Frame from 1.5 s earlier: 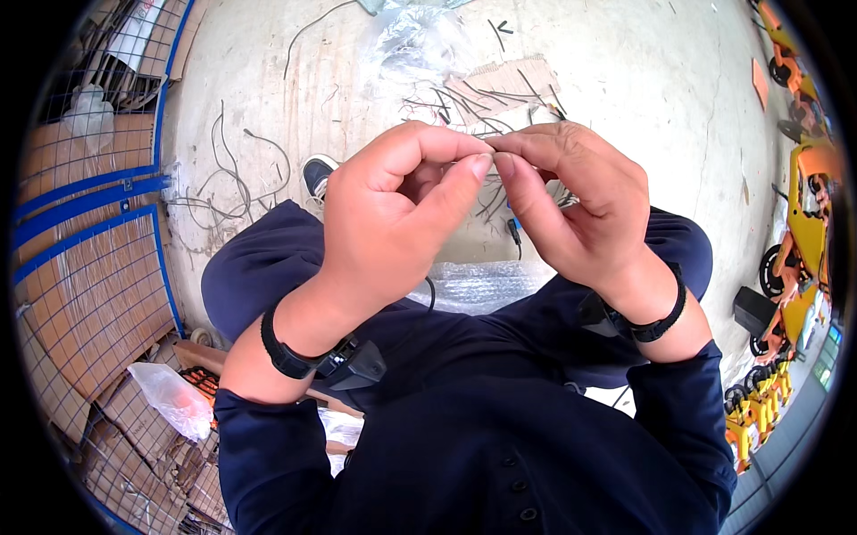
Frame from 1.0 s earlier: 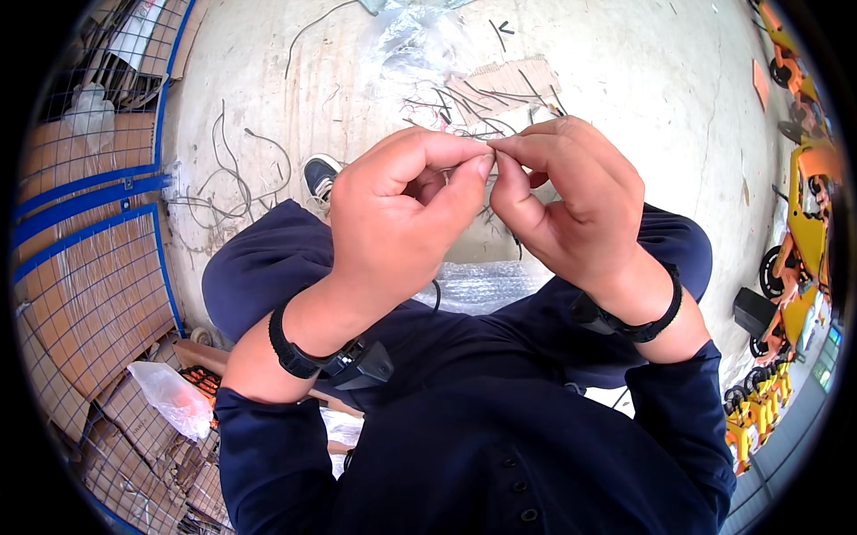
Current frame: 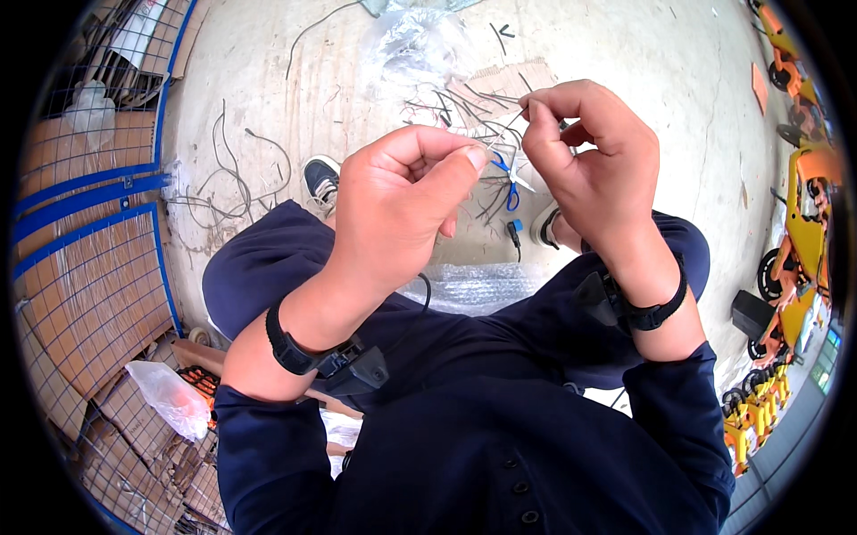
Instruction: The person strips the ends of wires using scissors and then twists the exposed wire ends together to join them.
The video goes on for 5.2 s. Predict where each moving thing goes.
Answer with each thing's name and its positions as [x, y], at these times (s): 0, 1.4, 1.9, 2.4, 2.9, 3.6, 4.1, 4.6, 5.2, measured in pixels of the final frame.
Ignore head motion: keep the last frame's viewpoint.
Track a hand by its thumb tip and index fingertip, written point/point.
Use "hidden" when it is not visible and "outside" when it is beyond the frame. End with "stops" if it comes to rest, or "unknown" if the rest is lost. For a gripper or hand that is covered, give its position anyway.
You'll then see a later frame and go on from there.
thin black wire: [495, 140] [503, 178] [507, 183] [516, 186] [512, 182] [519, 192] [521, 179] [503, 162] [502, 164]
left hand: [472, 158]/[478, 161] [478, 190]/[484, 178] [490, 192]/[491, 185] [492, 200]/[492, 189] [495, 190]/[497, 183] [501, 206]/[504, 189] [494, 195]/[499, 179] [485, 176]/[489, 160] [477, 176]/[484, 164]
right hand: [540, 106]/[540, 99] [528, 178]/[521, 158] [530, 187]/[522, 169] [541, 190]/[536, 180] [538, 188]/[536, 176] [540, 194]/[541, 187] [545, 170]/[545, 182] [529, 160]/[530, 142] [528, 161]/[522, 147]

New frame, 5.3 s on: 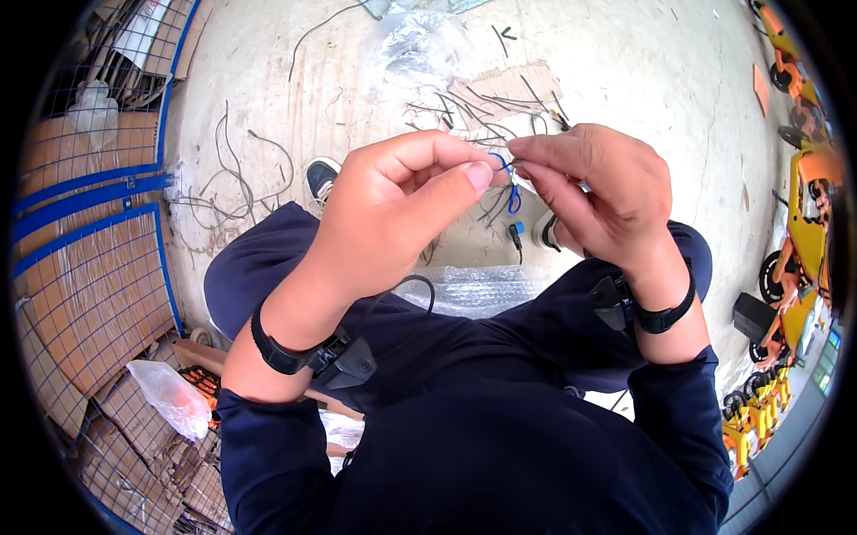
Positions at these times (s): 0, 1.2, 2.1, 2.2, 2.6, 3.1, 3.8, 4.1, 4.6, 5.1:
left hand: [482, 176]/[493, 171] [474, 174]/[474, 163] [477, 172]/[478, 168] [481, 173]/[481, 167] [482, 176]/[481, 169] [479, 172]/[478, 168] [475, 177]/[479, 175] [485, 182]/[487, 176] [480, 175]/[478, 167] [495, 175]/[495, 177]
right hand: [531, 166]/[524, 149] [506, 174]/[507, 159] [508, 166]/[513, 165] [510, 167]/[519, 164] [549, 128]/[552, 124] [513, 170]/[513, 160] [509, 174]/[514, 164] [529, 158]/[529, 146] [528, 170]/[525, 161] [526, 179]/[524, 164]

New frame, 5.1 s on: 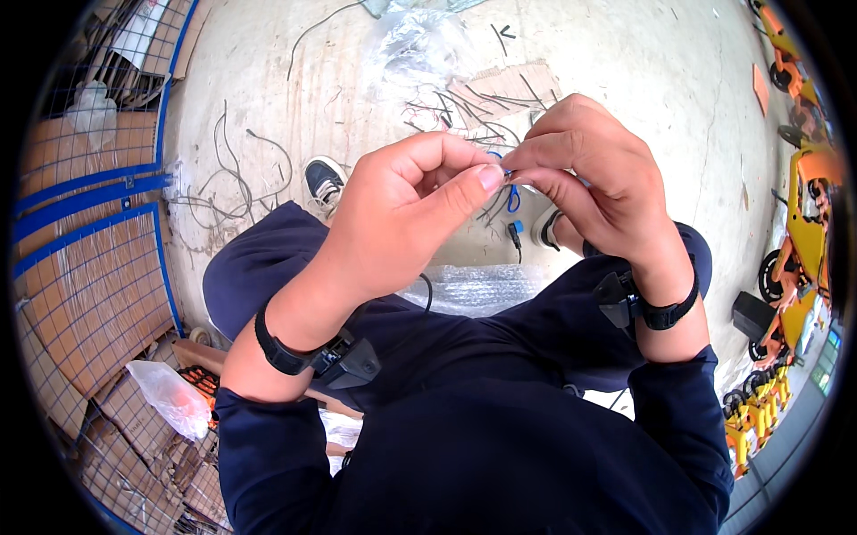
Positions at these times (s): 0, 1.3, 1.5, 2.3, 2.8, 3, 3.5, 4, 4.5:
blue-handled scissors: [513, 185] [515, 166] [540, 97] [524, 188] [526, 190] [531, 186] [544, 185] [528, 191] [529, 186]
thin black wire: [508, 175] [444, 132] [450, 118] [503, 149] [499, 151] [494, 148] [482, 133] [499, 149] [490, 145]
left hand: [493, 174]/[493, 176] [425, 131]/[442, 144] [425, 125]/[450, 126] [473, 162]/[498, 152] [470, 168]/[493, 160] [470, 166]/[484, 155] [452, 156]/[474, 139] [468, 170]/[491, 155] [464, 166]/[488, 153]
right hand: [524, 178]/[522, 163] [512, 167]/[519, 167] [540, 100]/[544, 105] [518, 178]/[533, 187] [517, 183]/[541, 192] [524, 179]/[541, 188] [536, 170]/[551, 182] [516, 182]/[544, 195] [524, 177]/[543, 187]

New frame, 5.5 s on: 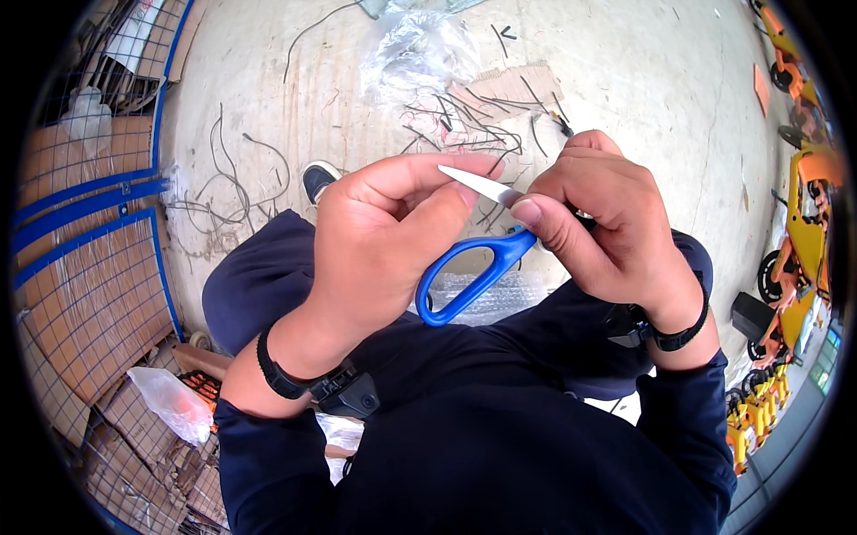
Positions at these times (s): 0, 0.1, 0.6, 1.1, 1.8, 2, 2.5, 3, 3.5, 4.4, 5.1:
blue-handled scissors: [530, 219] [531, 219] [537, 212] [554, 208] [536, 222] [536, 222] [543, 215] [545, 198] [559, 98] [519, 201] [519, 201]
thin black wire: [491, 171] [495, 172] [490, 166] [483, 154] [496, 173] [495, 173] [488, 167] [486, 158] [470, 151] [475, 157] [535, 221]
left hand: [466, 190]/[487, 168] [469, 195]/[488, 171] [463, 189]/[483, 172] [458, 183]/[478, 160] [471, 199]/[484, 173] [471, 195]/[483, 176] [469, 190]/[473, 181] [463, 177]/[472, 165] [448, 178]/[454, 149] [453, 178]/[459, 164] [499, 226]/[511, 208]
right hand: [521, 213]/[537, 220] [520, 212]/[538, 220] [527, 198]/[544, 210] [541, 200]/[549, 202] [524, 215]/[543, 222] [524, 214]/[542, 222] [529, 205]/[538, 215] [548, 174]/[555, 188] [557, 105]/[569, 106] [500, 85]/[505, 82] [552, 229]/[555, 211]

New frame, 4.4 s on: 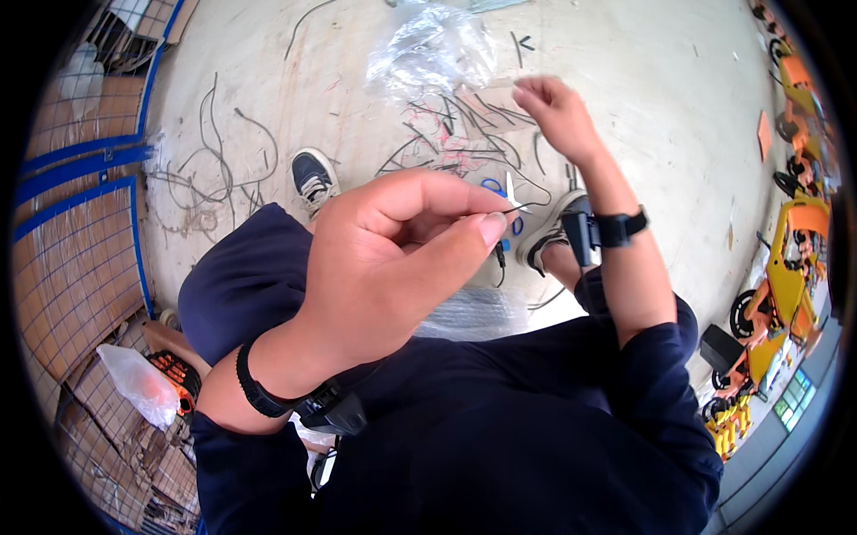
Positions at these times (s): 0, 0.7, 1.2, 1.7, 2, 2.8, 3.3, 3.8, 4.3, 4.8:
thin black wire: [513, 209] [567, 295] [563, 304] [556, 268] [552, 252] [543, 233] [543, 242] [543, 243] [553, 247] [557, 239]
left hand: [486, 229]/[493, 212] [532, 298]/[546, 279] [535, 307]/[540, 303] [530, 278]/[529, 271] [525, 264]/[529, 251] [523, 246]/[522, 235] [524, 253]/[526, 243] [526, 252]/[528, 241] [527, 261]/[529, 247] [536, 248]/[545, 248]
right hand: [520, 102]/[524, 98] [578, 299]/[590, 289] [579, 298]/[594, 287] [588, 278]/[602, 264] [561, 265]/[571, 254] [548, 233]/[564, 233] [607, 179]/[614, 173] [573, 250]/[563, 227] [585, 243]/[577, 242] [585, 231]/[597, 217]

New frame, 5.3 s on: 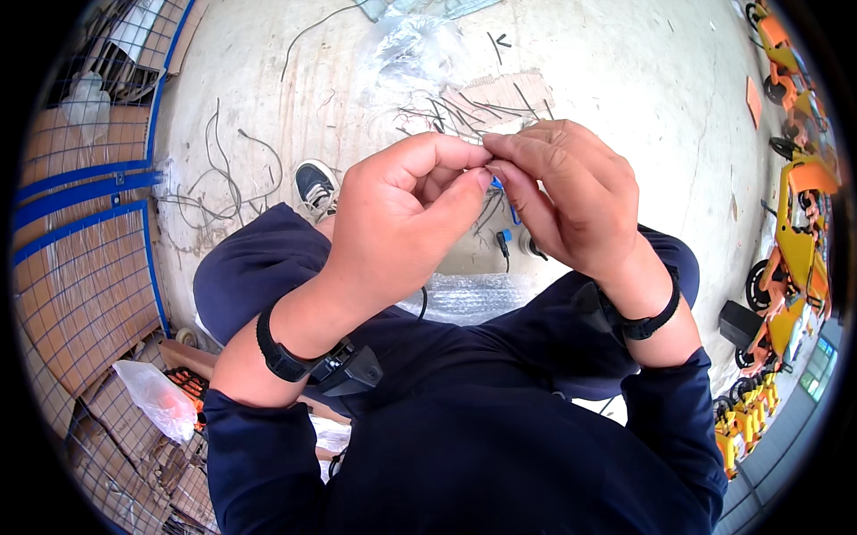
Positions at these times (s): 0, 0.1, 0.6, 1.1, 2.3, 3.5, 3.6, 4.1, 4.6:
thin black wire: [489, 163] [485, 163] [500, 171] [511, 172] [505, 169] [513, 182] [492, 163] [489, 163] [504, 181]
left hand: [478, 179]/[487, 167] [477, 180]/[485, 170] [487, 185]/[490, 183] [494, 191]/[495, 192] [485, 190]/[490, 186] [482, 185]/[491, 163] [478, 177]/[479, 157] [465, 175]/[455, 169] [486, 192]/[486, 183]
right hand: [499, 164]/[505, 144] [499, 167]/[505, 149] [506, 164]/[516, 167] [517, 149]/[529, 168] [525, 112]/[525, 132] [521, 161]/[514, 167] [519, 169]/[516, 174] [514, 174]/[503, 162] [523, 183]/[514, 171]

